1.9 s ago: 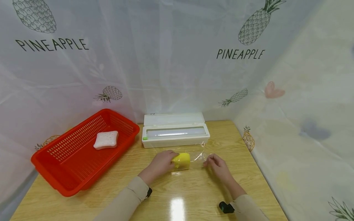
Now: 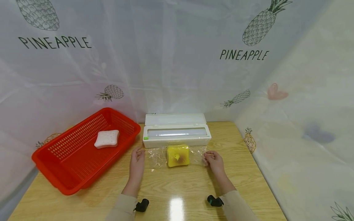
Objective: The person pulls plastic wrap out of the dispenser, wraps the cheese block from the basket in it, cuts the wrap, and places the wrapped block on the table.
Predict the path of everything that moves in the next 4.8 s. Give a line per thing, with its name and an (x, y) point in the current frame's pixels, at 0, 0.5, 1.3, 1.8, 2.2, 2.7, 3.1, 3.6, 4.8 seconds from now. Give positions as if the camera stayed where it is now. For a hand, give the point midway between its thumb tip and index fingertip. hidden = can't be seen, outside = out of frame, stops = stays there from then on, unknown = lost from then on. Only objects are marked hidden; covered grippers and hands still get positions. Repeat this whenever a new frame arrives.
left hand: (143, 151) (149, 166) (149, 160) (155, 157) (155, 159) (146, 151) (148, 141) (146, 138) (146, 139)
right hand: (207, 156) (206, 162) (207, 161) (207, 161) (207, 161) (207, 154) (186, 142) (156, 138) (144, 140)

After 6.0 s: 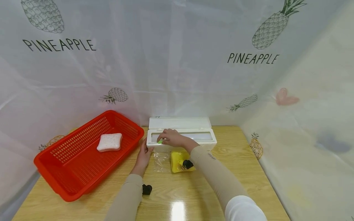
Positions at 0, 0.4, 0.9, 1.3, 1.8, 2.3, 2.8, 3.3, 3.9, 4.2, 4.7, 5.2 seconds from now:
green cutter slider: (160, 142) (169, 141) (181, 141) (187, 141) (200, 140) (201, 140) (202, 140) hidden hidden hidden hidden hidden
right hand: (159, 144) (168, 144) (181, 144) (187, 143) (201, 143) (200, 143) (201, 143) (207, 142) (209, 141) (210, 141) (213, 141) (214, 140)

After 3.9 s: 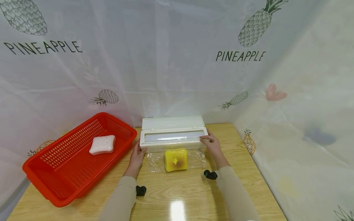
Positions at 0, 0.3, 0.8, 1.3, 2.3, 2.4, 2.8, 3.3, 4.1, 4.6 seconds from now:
yellow cheese block: (176, 160) (176, 160) (176, 160) (176, 160) (175, 158) (174, 157) (174, 157) (173, 157) (168, 166) (166, 173)
clear plastic wrap sheet: (176, 160) (176, 160) (176, 160) (176, 160) (175, 159) (174, 158) (174, 158) (173, 158) (169, 166) (166, 173)
left hand: (142, 144) (142, 144) (142, 144) (142, 144) (142, 144) (142, 144) (142, 144) (139, 158) (163, 173) (159, 172)
right hand: (202, 139) (203, 139) (206, 139) (207, 138) (177, 158) (175, 162) (173, 162) (172, 163) (166, 170) (169, 178)

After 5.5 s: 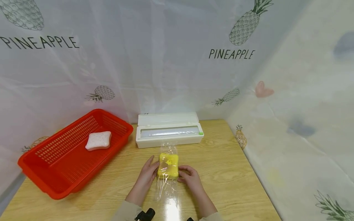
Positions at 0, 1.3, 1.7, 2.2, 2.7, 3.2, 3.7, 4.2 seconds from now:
yellow cheese block: (168, 166) (168, 165) (168, 165) (168, 165) (168, 165) (168, 166) (172, 160) (163, 157)
clear plastic wrap sheet: (168, 170) (167, 172) (167, 168) (168, 161) (168, 161) (168, 162) (173, 158) (165, 156)
left hand: (156, 162) (157, 199) (159, 191) (161, 168) (162, 162) (160, 162) (161, 158) (156, 160)
right hand: (179, 173) (177, 199) (176, 193) (176, 170) (178, 166) (178, 166) (179, 163) (171, 168)

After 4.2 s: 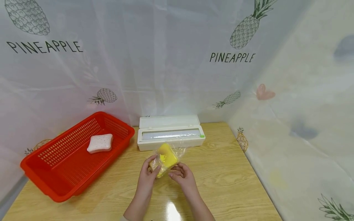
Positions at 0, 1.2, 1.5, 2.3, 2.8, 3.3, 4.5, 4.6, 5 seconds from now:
yellow cheese block: (164, 160) (168, 177) (168, 173) (167, 170) stops
clear plastic wrap sheet: (166, 158) (169, 184) (168, 179) (167, 177) (168, 178) (167, 178) (166, 170) stops
left hand: (158, 162) (163, 164) (162, 161) (154, 185) (160, 203) (159, 200) (158, 171) (158, 172) (156, 174)
right hand: (172, 171) (174, 172) (174, 169) (180, 186) (182, 195) (182, 196) (176, 169) stops

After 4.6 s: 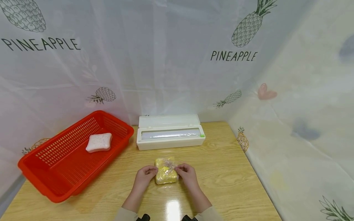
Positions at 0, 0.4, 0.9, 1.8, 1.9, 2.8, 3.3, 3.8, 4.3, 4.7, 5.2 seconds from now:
yellow cheese block: (166, 171) (166, 171) (166, 171) (172, 166) (172, 168) (178, 173) (189, 169) (203, 166) (222, 161) (227, 156) (226, 155)
clear plastic wrap sheet: (166, 171) (166, 171) (166, 171) (172, 166) (172, 168) (178, 173) (189, 169) (203, 166) (222, 161) (227, 156) (226, 155)
left hand: (157, 172) (156, 174) (157, 174) (161, 167) (164, 169) (169, 160) (184, 157) (200, 156) (205, 163) (201, 163) (188, 157)
right hand: (175, 171) (176, 171) (174, 174) (178, 172) (179, 171) (186, 163) (198, 164) (212, 163) (232, 155) (237, 150) (234, 149)

